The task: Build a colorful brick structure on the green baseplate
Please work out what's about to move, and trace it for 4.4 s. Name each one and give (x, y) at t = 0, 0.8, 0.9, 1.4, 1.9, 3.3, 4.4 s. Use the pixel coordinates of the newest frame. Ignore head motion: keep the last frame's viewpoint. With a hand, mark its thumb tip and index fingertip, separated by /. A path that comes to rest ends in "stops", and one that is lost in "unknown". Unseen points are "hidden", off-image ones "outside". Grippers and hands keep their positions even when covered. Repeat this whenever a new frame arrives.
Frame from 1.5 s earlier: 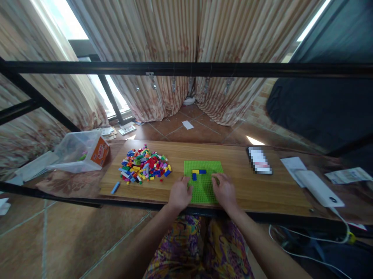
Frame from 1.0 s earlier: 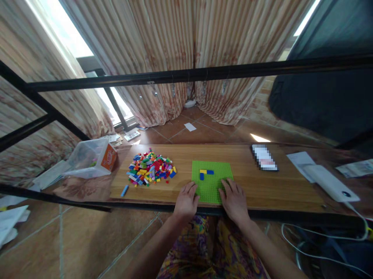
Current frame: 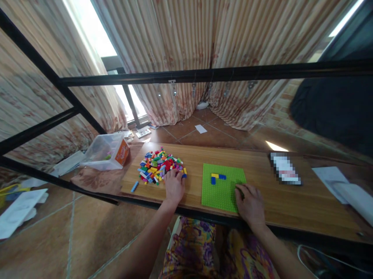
left hand: (183, 178)/(184, 175) (149, 182)/(144, 175) (142, 182)/(134, 176) (163, 180)/(156, 172) (167, 174)/(164, 172) (169, 170)/(170, 169) (215, 188)/(213, 186)

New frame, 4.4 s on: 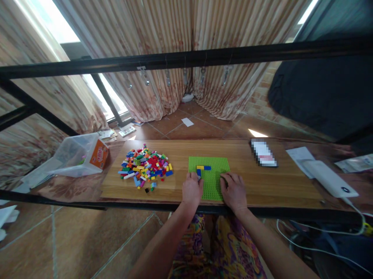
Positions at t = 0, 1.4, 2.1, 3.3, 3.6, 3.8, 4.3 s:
left hand: (201, 180)/(199, 179) (198, 179)/(199, 180) (197, 180)/(198, 181) (197, 194)/(200, 183) stops
right hand: (222, 179)/(220, 176) (216, 177)/(213, 177) (201, 179)/(200, 182) (207, 195)/(200, 188) (207, 197)/(200, 189) (209, 196)/(201, 190) (172, 175)/(170, 174)

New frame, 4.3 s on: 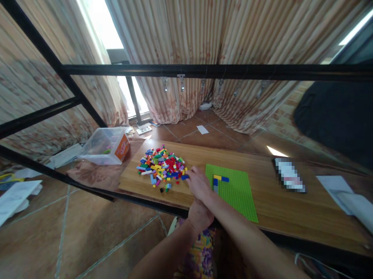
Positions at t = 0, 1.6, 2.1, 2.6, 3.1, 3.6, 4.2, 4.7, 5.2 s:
green brick: hidden hidden hidden (175, 159) (233, 179) stops
right hand: (188, 179)/(185, 177) (166, 166)/(164, 166) (157, 157)/(156, 156) (179, 160)/(175, 158) (237, 179)/(233, 179) (233, 180)/(230, 178) stops

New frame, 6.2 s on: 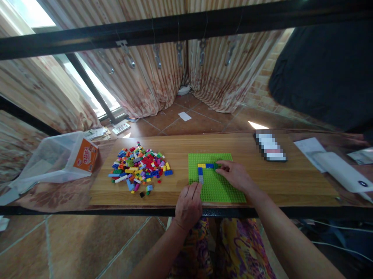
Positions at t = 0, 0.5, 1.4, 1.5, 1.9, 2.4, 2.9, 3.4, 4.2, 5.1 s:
left hand: (198, 197)/(202, 184) (198, 191)/(201, 180) (212, 177)/(216, 168) (211, 177)/(215, 169) (204, 180)/(212, 163) (182, 192)/(186, 179) (201, 185)/(194, 167) (204, 183)/(197, 161) (201, 185)/(198, 163) (203, 188)/(197, 164)
right hand: (217, 170)/(215, 165) (217, 170)/(214, 165) (217, 169)/(212, 166) (217, 170)/(212, 166) (219, 169)/(216, 160) (217, 140)/(212, 140) (219, 160)/(216, 153) (217, 170)/(214, 157) (218, 169)/(214, 159) (215, 165)/(213, 159)

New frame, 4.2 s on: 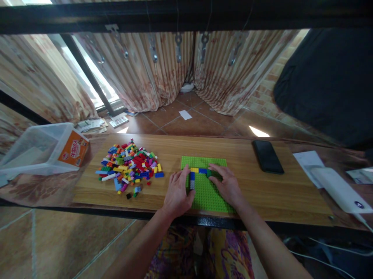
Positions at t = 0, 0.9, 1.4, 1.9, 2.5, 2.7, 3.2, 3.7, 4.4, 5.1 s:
dark blue brick: (159, 175) (159, 175) (159, 176) (169, 179) (209, 182) stops
left hand: (192, 191)/(191, 168) (193, 195)/(190, 169) (195, 192)/(195, 176) (193, 189)/(196, 181) (194, 192)/(195, 175) (195, 192)/(196, 175) (197, 194)/(197, 177) (212, 201)/(209, 184) stops
right hand: (211, 176)/(208, 165) (208, 172)/(207, 165) (159, 178)/(158, 178) (169, 182)/(168, 181) (208, 184)/(210, 179) (208, 183)/(211, 179) (214, 182)/(216, 179) (211, 177)/(217, 179) (209, 177)/(216, 181) (208, 175)/(216, 180)

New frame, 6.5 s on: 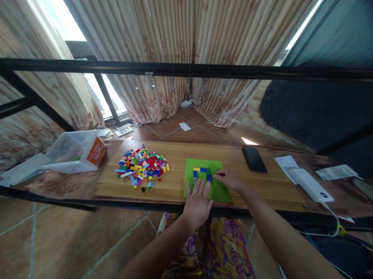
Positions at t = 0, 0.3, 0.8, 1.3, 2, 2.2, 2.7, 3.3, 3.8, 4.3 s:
dark blue brick: hidden hidden hidden hidden hidden hidden (193, 192) (207, 201) (215, 186) (210, 185)
left hand: (212, 200)/(210, 184) (185, 216)/(190, 204) (176, 211)/(181, 201) (177, 200)/(181, 193) (155, 178)/(157, 171) (155, 176)/(158, 171) (191, 193)/(194, 191) (205, 196)/(205, 206) (194, 191)/(196, 191) (193, 188)/(195, 189)
right hand: (213, 176)/(215, 178) (214, 163)/(211, 163) (201, 159)/(198, 156) (198, 161)/(198, 157) unknown

